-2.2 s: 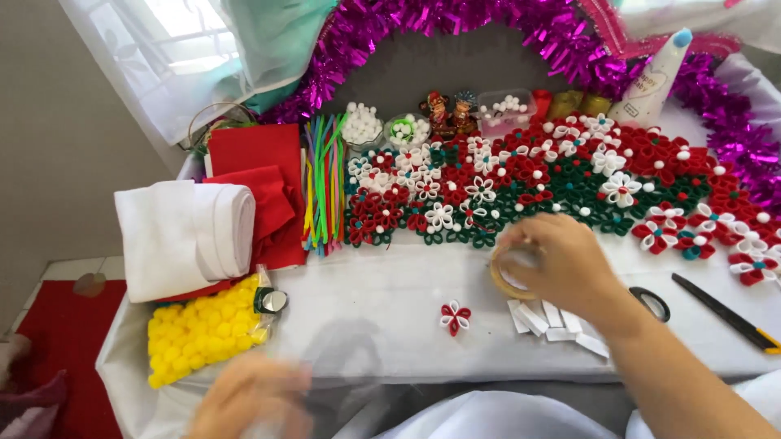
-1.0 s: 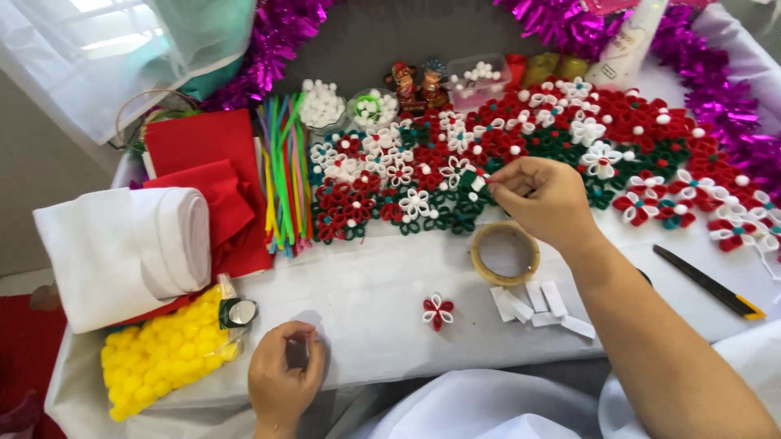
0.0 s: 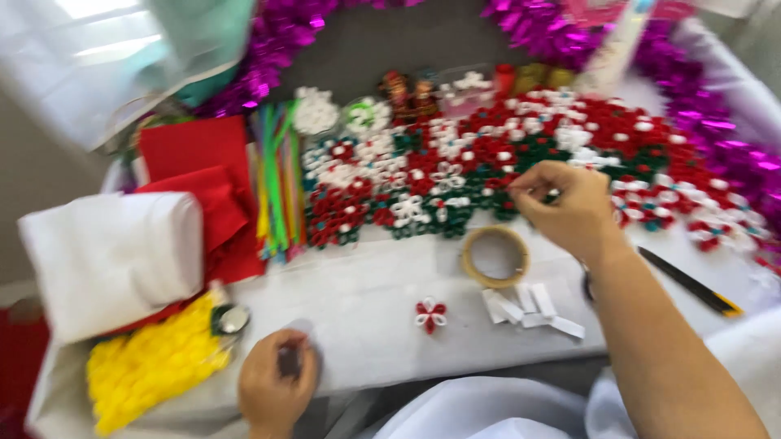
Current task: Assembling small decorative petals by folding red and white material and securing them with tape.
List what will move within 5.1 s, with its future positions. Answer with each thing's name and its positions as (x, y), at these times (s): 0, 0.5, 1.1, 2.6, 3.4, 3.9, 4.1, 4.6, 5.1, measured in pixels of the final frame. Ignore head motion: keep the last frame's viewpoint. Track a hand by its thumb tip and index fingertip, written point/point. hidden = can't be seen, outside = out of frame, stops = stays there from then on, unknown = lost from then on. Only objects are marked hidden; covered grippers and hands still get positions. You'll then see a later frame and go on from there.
left hand: (303, 345)/(300, 338) (311, 343)/(303, 345) (300, 341)/(298, 337) (300, 336)/(299, 334) (300, 338)/(298, 335) (301, 337)/(297, 335) (303, 338)/(298, 335) (315, 334)/(308, 329) (400, 327)/(419, 317)
right hand: (517, 192)/(515, 190) outside (459, 216)/(459, 209) (451, 219)/(432, 195) (433, 215)/(429, 217) (440, 217)/(433, 194) (435, 238)/(428, 199) (444, 332)/(438, 301) (457, 319)/(442, 307)

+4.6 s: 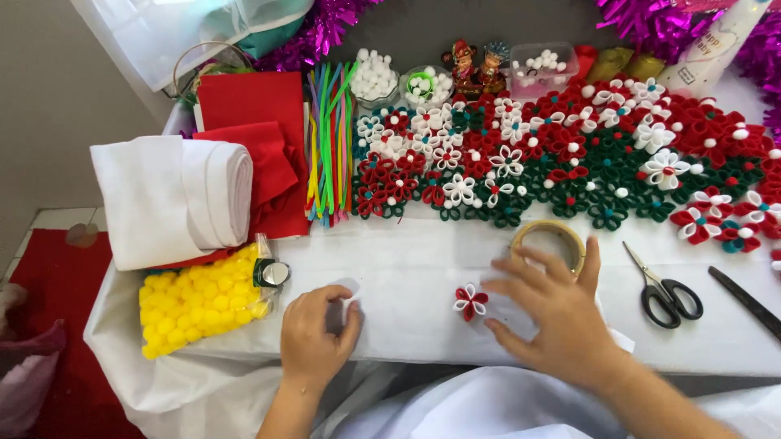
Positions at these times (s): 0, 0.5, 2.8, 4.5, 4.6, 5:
roll of yellowish tape: (548, 249) (548, 249) (548, 249) hidden outside outside
black-handled scissors: (660, 289) (660, 289) (693, 302) (729, 315) stops
left hand: (353, 303)/(347, 297) (441, 310)/(463, 303) unknown
right hand: (486, 323)/(485, 291) (501, 311)/(487, 297) (686, 317)/(695, 296) unknown

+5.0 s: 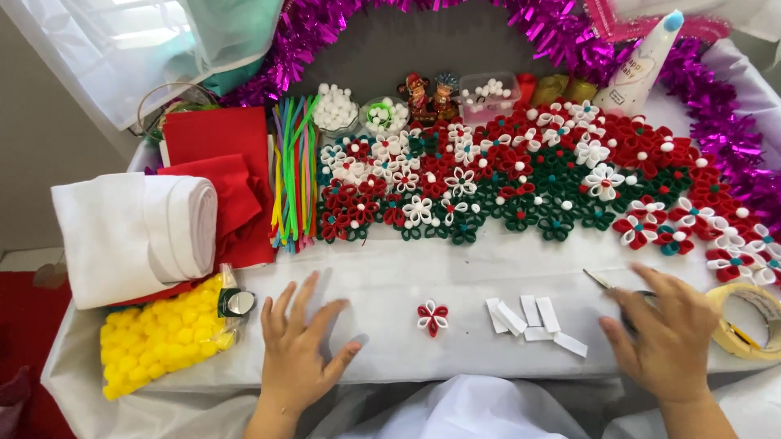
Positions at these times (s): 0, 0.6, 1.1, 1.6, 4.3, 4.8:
roll of yellowish tape: (743, 321) (743, 321) (746, 315) (666, 330) (504, 146) (449, 115)
black and yellow utility knife: (732, 330) (732, 330) (732, 330) (732, 330) hidden (616, 59)
left hand: (356, 341)/(335, 299) (362, 347)/(333, 286) (361, 342)/(327, 289) (419, 399)/(402, 325) (498, 186)/(478, 188) (461, 136)/(433, 152)
right hand: (605, 315)/(623, 297) (600, 315)/(607, 292) (715, 308)/(746, 309) (674, 391)/(679, 372) (591, 189)/(597, 229) (667, 134)/(649, 156)

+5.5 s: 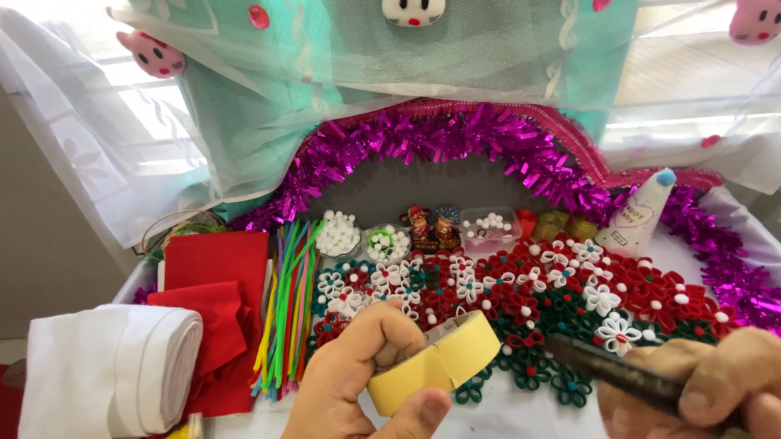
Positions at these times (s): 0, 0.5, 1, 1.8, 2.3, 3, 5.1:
roll of yellowish tape: (434, 361) (439, 367) (460, 379) (506, 408) (504, 406) (503, 403) (509, 398)
black and yellow utility knife: (641, 382) (636, 398) (722, 404) hidden hidden hidden hidden
left hand: (449, 375)/(414, 369) (454, 380)/(419, 370) (474, 414)/(435, 379) (497, 437)/(474, 435) outside/(477, 432) outside/(481, 434) outside/(482, 425)
right hand: (753, 393)/(702, 403) (713, 422)/(701, 405) (685, 384)/(678, 393) outside outside (616, 432)/outside unknown

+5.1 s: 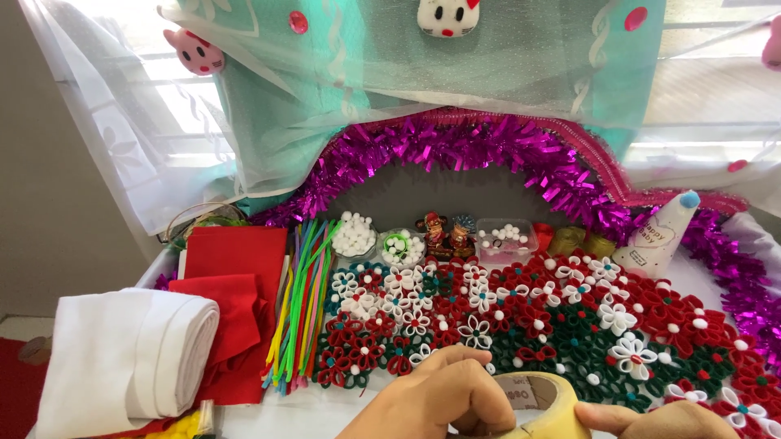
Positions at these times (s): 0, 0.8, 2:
roll of yellowish tape: (525, 411) (475, 380) (471, 385)
black and yellow utility knife: hidden (648, 412) (717, 418)
left hand: outside/(496, 436) (491, 414)/(454, 379) (486, 421)/(450, 388)

